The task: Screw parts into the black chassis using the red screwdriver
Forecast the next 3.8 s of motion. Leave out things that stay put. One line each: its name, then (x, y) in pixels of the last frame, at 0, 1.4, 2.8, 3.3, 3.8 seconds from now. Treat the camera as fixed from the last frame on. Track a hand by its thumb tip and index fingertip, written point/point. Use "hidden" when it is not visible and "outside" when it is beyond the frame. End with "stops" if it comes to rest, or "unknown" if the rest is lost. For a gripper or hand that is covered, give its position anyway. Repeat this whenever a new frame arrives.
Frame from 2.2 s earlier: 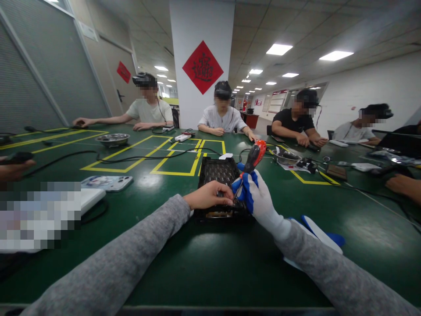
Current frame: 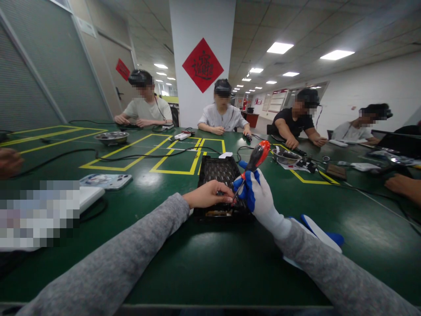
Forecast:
red and black screwdriver: (250, 169) (191, 173) hidden hidden hidden
black chassis: (222, 189) (222, 189) (329, 193) (328, 195) (327, 197)
left hand: (234, 202)/(235, 203) (193, 177)/(192, 167) unknown
right hand: (252, 173)/(245, 164) (270, 170)/(262, 189) (352, 189)/(349, 194) unknown

